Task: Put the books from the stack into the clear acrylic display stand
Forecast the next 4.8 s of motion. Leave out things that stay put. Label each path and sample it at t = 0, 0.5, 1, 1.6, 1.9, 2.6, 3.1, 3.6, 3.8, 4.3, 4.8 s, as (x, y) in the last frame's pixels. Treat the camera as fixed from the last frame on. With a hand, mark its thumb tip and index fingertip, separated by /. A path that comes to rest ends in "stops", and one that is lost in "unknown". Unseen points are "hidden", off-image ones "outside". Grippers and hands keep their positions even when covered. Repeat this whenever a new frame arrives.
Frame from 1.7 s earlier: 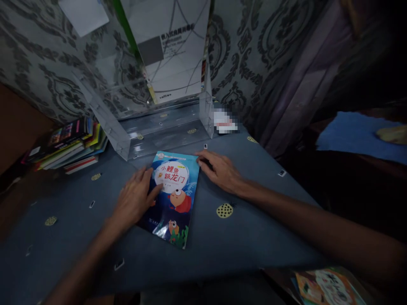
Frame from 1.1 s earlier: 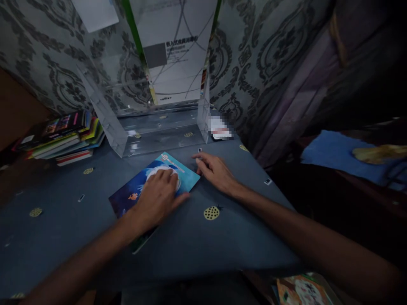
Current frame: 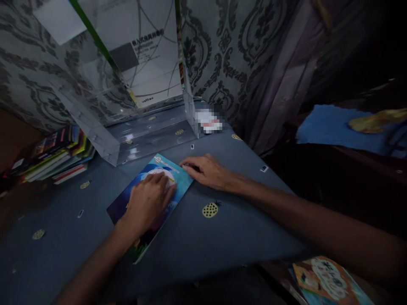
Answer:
blue carp picture books: (149, 202) (166, 195) (166, 189) (166, 189) (166, 193) (166, 194) (168, 195) (161, 184) (159, 180) (152, 162) (158, 159)
left hand: (171, 185)/(167, 182) (152, 191)/(150, 185) (193, 225)/(188, 206) (186, 225)/(186, 209) (150, 189)/(147, 176) (142, 182)/(140, 170) (142, 181)/(146, 173) (135, 170)/(137, 160) (131, 166)/(136, 154) (117, 161)/(124, 140) (142, 186)/(132, 163)
right hand: (183, 167)/(178, 169) (178, 159)/(172, 155) (180, 172)/(172, 167) (194, 231)/(173, 181) (184, 213)/(172, 175) (166, 180)/(167, 157) (169, 179)/(168, 154) (161, 161)/(163, 161) (166, 158)/(164, 156) (170, 148)/(160, 142) (179, 176)/(174, 170)

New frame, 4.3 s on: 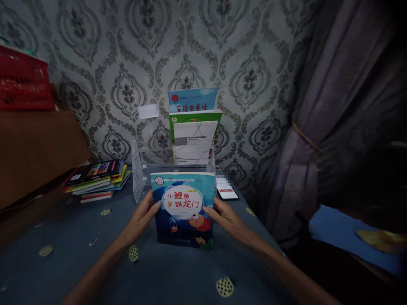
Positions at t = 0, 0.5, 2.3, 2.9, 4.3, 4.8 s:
blue carp picture books: (184, 211) (181, 209) hidden (192, 118) (192, 137) (193, 138)
left hand: (162, 201)/(165, 186) (161, 230)/(157, 204) unknown
right hand: (202, 205)/(192, 197) (199, 231)/(193, 224) unknown

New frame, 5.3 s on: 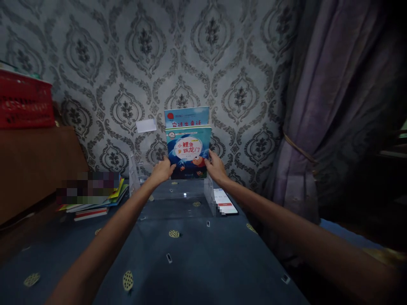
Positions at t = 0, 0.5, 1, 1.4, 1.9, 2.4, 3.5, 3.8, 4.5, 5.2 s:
black and magenta magazine: (86, 186) (86, 186) (86, 186) (86, 186) (86, 186) (90, 187) (86, 188) (82, 190) (77, 193) (78, 206)
left hand: (174, 164)/(168, 162) (172, 166)/(166, 162) (150, 184)/(153, 176) (121, 199)/(126, 193) (99, 203)/(95, 194) (103, 188)/(102, 186) (105, 190)/(102, 184) (102, 188)/(100, 185) (78, 204)/(89, 193) (67, 231)/(88, 210)
right hand: (204, 159)/(202, 148) (205, 162)/(204, 150) (206, 174)/(206, 162) (198, 190)/(195, 176) (187, 231)/(180, 221) (187, 231)/(180, 224) (188, 234)/(180, 227) (188, 234)/(180, 230) stops

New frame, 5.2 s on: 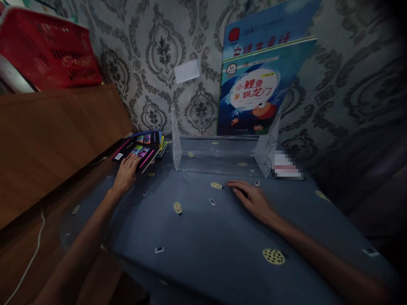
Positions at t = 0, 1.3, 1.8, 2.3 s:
black and magenta magazine: (135, 155) (151, 191) (145, 193) (147, 195)
left hand: (131, 171)/(142, 158) (153, 171)/(150, 166) (156, 159)/(152, 156) (152, 158)/(150, 155)
right hand: (233, 189)/(224, 187) (241, 189)/(232, 188) stops

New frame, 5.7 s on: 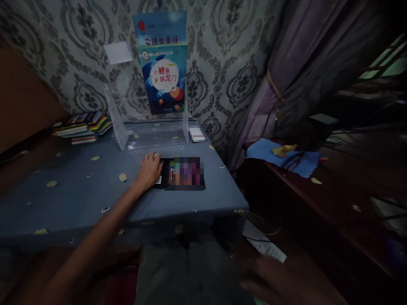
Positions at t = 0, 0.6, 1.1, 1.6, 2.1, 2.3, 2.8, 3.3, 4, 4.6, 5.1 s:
black and magenta magazine: (178, 173) (176, 175) (183, 172) (184, 172) (184, 173) (183, 172) (184, 170) (184, 169) (181, 169) (182, 169) (187, 200)
left hand: (160, 163)/(162, 158) (161, 180)/(161, 172) (169, 171)/(169, 163) (170, 170)/(172, 162) (173, 163)/(173, 156) (180, 164)/(183, 157) (193, 184)/(202, 180) (188, 186)/(199, 182) (171, 176)/(177, 167) (172, 181)/(177, 169) (161, 218)/(179, 196)
right hand: (243, 283)/(235, 266) (199, 174)/(194, 173) (188, 166)/(182, 162) (184, 159)/(177, 155) (195, 158)/(190, 154) (196, 157)/(189, 154) (192, 162)/(189, 154) (191, 162)/(189, 154) (174, 209)/(167, 196) (197, 197)/(191, 181) (214, 220)/(198, 210)

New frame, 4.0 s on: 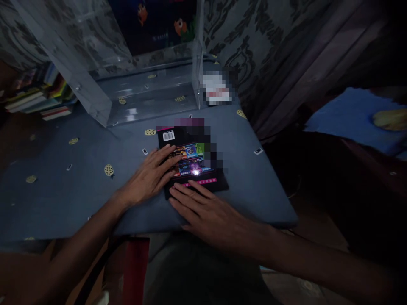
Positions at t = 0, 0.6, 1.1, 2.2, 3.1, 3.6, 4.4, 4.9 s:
black and magenta magazine: (189, 159) (190, 160) (197, 217) (190, 159) (191, 163) (190, 163) (189, 157) (190, 163)
left hand: (173, 172)/(183, 155) (175, 179)/(183, 158) (161, 232)/(185, 215) (161, 143)/(163, 136) (166, 146)/(168, 136) (196, 137)/(205, 128) (210, 191)/(229, 190) (201, 140)/(205, 128)
right hand: (178, 225)/(168, 203) (213, 207)/(204, 182) (242, 256)/(217, 254) (198, 127)/(197, 120) (206, 128)/(197, 122) (210, 124)/(197, 120) (207, 127)/(197, 121) (212, 124)/(198, 117)

